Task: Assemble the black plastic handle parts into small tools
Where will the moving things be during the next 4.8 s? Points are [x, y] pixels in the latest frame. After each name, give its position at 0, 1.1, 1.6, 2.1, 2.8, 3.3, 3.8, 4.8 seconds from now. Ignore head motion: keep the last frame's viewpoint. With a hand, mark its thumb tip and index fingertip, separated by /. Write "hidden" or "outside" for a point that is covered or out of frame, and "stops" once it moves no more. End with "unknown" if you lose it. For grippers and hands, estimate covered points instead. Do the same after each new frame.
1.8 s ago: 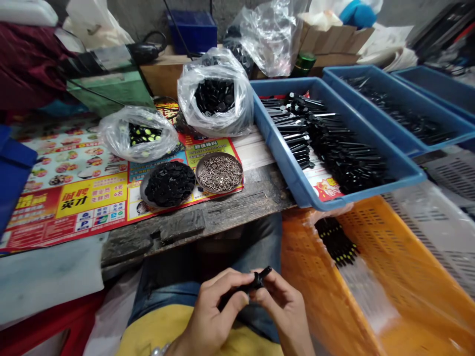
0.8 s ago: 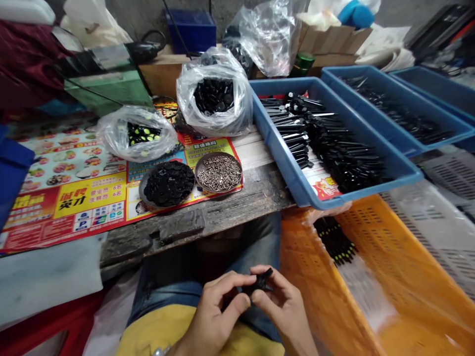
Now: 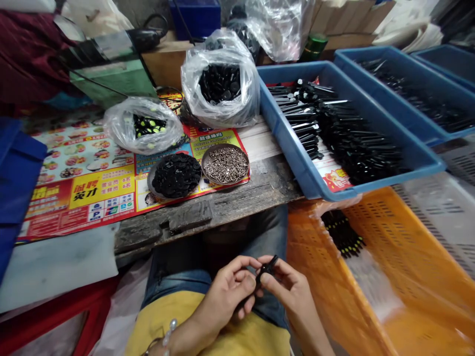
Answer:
black plastic compass-like tool: [254, 287] [252, 299] [258, 298] [266, 291] [260, 286] [263, 286] [261, 290] [259, 292]
left hand: [260, 274]/[261, 269] [232, 343]/[255, 280] outside/[254, 323] unknown
right hand: [260, 274]/[260, 263] [264, 280]/[260, 266] [265, 283]/[259, 268] [274, 275]/[266, 260] [267, 269]/[261, 256] [270, 267]/[263, 255] [269, 269]/[262, 255] [268, 278]/[262, 261]

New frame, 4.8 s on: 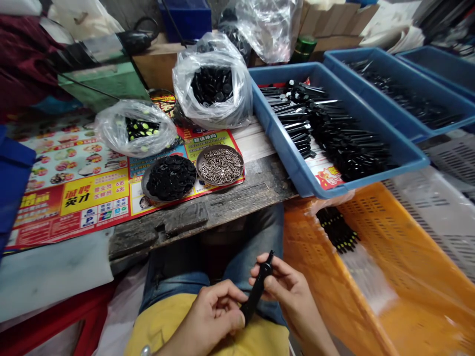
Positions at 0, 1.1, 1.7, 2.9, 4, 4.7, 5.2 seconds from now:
black plastic compass-like tool: [256, 291] [258, 286] [257, 285] [257, 282] stops
left hand: [245, 321]/[244, 306] [249, 309]/[245, 304] [252, 304]/[245, 299] [249, 297]/[245, 292] [249, 294]/[248, 288] [247, 290]/[248, 287] [248, 289]/[249, 286]

